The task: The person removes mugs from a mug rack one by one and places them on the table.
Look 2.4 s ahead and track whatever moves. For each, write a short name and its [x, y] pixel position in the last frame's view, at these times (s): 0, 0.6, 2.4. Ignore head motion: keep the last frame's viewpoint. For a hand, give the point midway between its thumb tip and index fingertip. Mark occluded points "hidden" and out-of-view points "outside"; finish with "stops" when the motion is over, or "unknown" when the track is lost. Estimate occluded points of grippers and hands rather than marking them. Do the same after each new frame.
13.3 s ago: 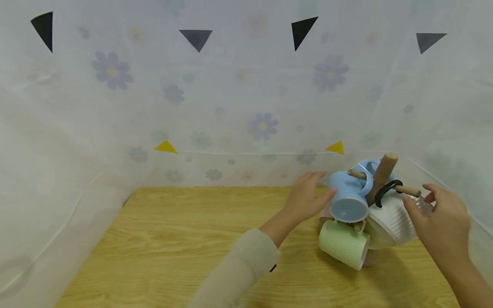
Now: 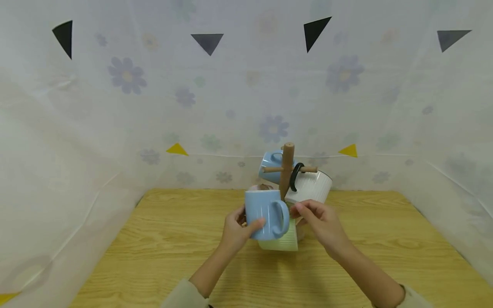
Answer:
light blue mug: [264, 214] [275, 225] [347, 250]
left hand: [263, 211] [271, 219] [272, 168]
right hand: [296, 208] [292, 225] [368, 262]

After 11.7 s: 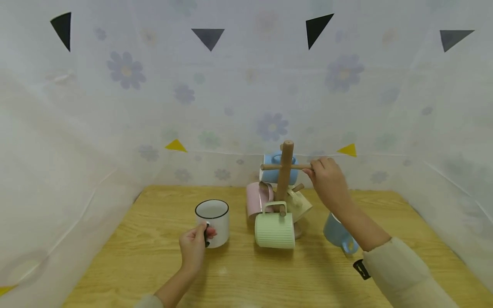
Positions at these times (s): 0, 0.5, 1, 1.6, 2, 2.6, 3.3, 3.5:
left hand: [211, 227] [210, 226] [211, 228] [209, 239] [206, 245] [205, 235] [246, 194] [254, 186]

